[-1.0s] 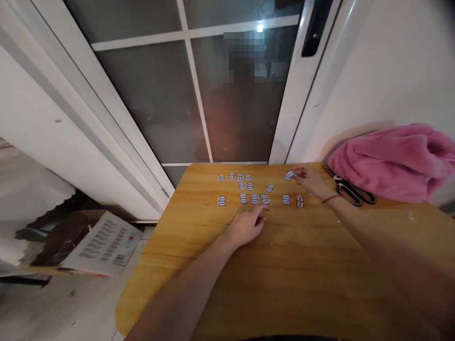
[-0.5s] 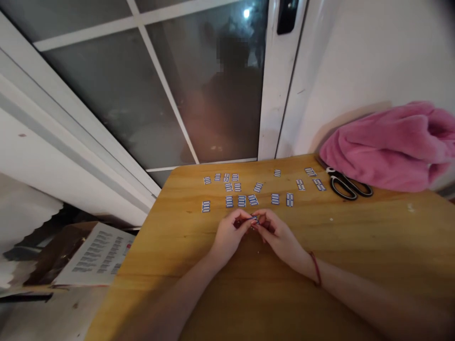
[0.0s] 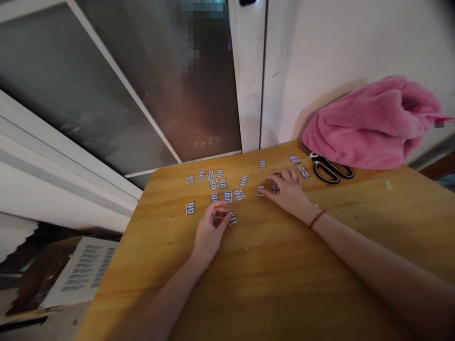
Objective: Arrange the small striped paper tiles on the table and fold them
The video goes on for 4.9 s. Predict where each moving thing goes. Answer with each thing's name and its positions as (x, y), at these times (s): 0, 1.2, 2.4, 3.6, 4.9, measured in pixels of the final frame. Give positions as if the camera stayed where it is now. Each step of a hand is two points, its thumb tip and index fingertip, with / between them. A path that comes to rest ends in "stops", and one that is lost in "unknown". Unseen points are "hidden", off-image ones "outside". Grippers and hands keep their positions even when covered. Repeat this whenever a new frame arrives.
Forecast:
striped paper tile: (232, 218) (241, 221) (241, 221) (238, 225) (245, 219)
striped paper tile: (262, 190) (242, 219) (240, 217) (240, 216) hidden
striped paper tile: (215, 198) (215, 198) (216, 204) (233, 219) (238, 209)
left hand: (232, 214)/(228, 206) (238, 219)/(239, 219) (215, 207)/(217, 201) (236, 223)/(228, 214) (224, 180)/(222, 176)
right hand: (263, 188)/(268, 181) (241, 225)/(245, 221) (240, 219)/(246, 220) (241, 217)/(245, 217) (246, 211)/(245, 213)

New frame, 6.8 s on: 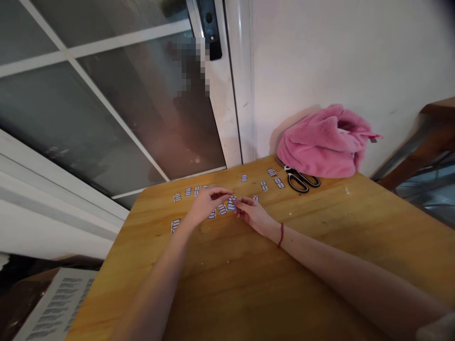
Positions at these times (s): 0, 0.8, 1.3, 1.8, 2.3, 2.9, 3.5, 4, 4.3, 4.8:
striped paper tile: (188, 192) (188, 192) (188, 192) (190, 202) (193, 213) (195, 210) (194, 211) (195, 210) (209, 202) (211, 200)
left hand: (229, 196)/(233, 195) (232, 198)/(235, 197) (231, 198)/(229, 195) (196, 194)/(195, 189) (188, 213)/(198, 205) (194, 214)/(196, 206) (194, 215)/(195, 208) (194, 217)/(194, 209) (195, 220)/(196, 214) (210, 198)/(214, 193)

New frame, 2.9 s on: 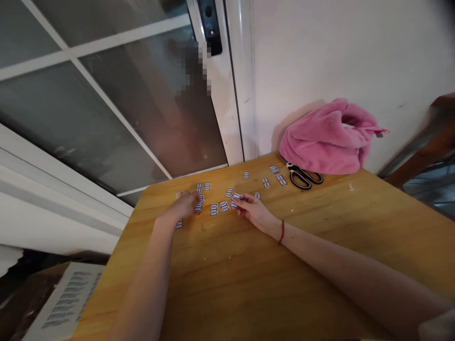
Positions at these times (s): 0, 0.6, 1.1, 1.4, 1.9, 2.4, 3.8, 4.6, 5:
striped paper tile: (235, 205) (235, 204) (235, 204) (235, 204) (235, 204) (234, 203) (235, 199) (225, 214) (225, 219)
striped paper tile: (198, 207) (197, 208) (198, 207) (211, 199) (214, 198) (231, 192) hidden hidden hidden
left hand: (196, 211)/(199, 203) (197, 212)/(198, 205) (197, 214)/(197, 206) (198, 217)/(199, 211) (213, 196)/(216, 190) (227, 190)/(228, 190) (232, 211)/(237, 207) (224, 220)/(223, 217) (223, 225)/(224, 220)
right hand: (234, 200)/(239, 202) (233, 201)/(239, 203) (233, 201)/(239, 203) (233, 201)/(239, 203) (234, 201)/(239, 203) (233, 202)/(238, 203) (235, 200)/(230, 203) (228, 218)/(227, 225) (230, 221)/(226, 226)

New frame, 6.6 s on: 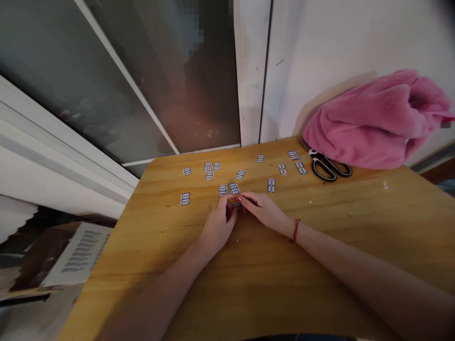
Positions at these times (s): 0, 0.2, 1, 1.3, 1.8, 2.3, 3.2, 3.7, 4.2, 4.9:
striped paper tile: (235, 202) (235, 202) (235, 200) (236, 201) (233, 199) (234, 204) (235, 203) (238, 199) (287, 151) (282, 153)
left hand: (236, 209)/(237, 200) (238, 208)/(238, 201) (237, 206)/(234, 204) (237, 206)/(235, 208) (233, 200)/(229, 203) (233, 207)/(232, 210) (233, 207)/(233, 210) (238, 203)/(235, 208) (240, 203)/(239, 207) (240, 202)/(241, 209)
right hand: (239, 198)/(240, 208) (240, 197)/(242, 209) (239, 198)/(243, 210) (241, 196)/(245, 209) (239, 200)/(236, 200) (240, 205)/(236, 206) (241, 204)/(235, 204) (241, 197)/(239, 198) (288, 144)/(288, 146) (281, 147)/(280, 151)

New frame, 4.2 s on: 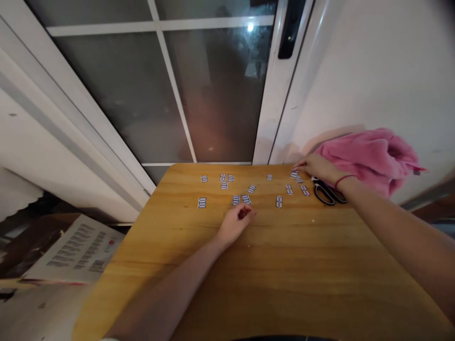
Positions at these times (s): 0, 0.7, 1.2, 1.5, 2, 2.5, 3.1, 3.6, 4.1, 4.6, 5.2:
striped paper tile: (289, 189) (289, 189) (289, 189) (289, 189) (289, 189) (289, 189) (288, 187) (257, 211) (263, 219) (267, 225) (259, 217)
left hand: (255, 212)/(252, 215) (255, 211)/(254, 217) (256, 211)/(254, 218) (256, 213)/(254, 219) (256, 213)/(254, 220) (256, 216)/(255, 224) (256, 217)/(256, 223) (259, 219)/(257, 217) (259, 222)/(260, 221) (263, 228)/(258, 224) (256, 217)/(253, 219)
right hand: (295, 169)/(294, 171) (288, 170)/(286, 174) (287, 170)/(286, 168) (286, 171)/(286, 172) (289, 193)/(287, 187) unknown

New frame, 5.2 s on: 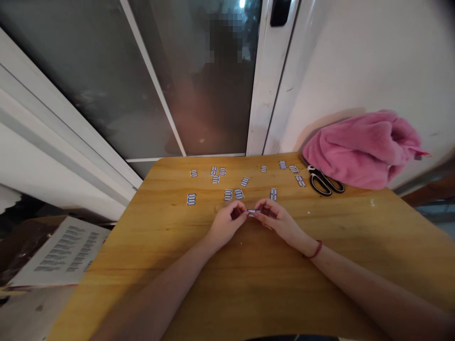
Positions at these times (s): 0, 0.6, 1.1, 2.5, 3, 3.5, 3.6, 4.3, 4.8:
striped paper tile: (252, 212) (274, 193) (273, 192) (251, 211) (250, 214) (248, 214) (248, 215) (252, 210) (248, 212)
striped paper tile: (273, 194) (273, 194) (271, 197) (251, 212) (250, 213) (248, 214) (248, 215) (252, 210) (248, 212)
left hand: (248, 213)/(246, 215) (253, 219)/(251, 223) (253, 221)/(251, 223) (245, 212)/(246, 213) (246, 216)/(244, 218) (245, 216)/(244, 218) (245, 216)/(244, 218) (249, 214)/(245, 221) (214, 171)/(206, 169)
right hand: (254, 215)/(256, 210) (275, 193)/(274, 192) (273, 193)/(273, 187) (254, 212)/(254, 212) (254, 216)/(251, 216) (254, 216)/(253, 217) (255, 216)/(252, 215) (257, 208)/(254, 210) (254, 209)/(252, 213)

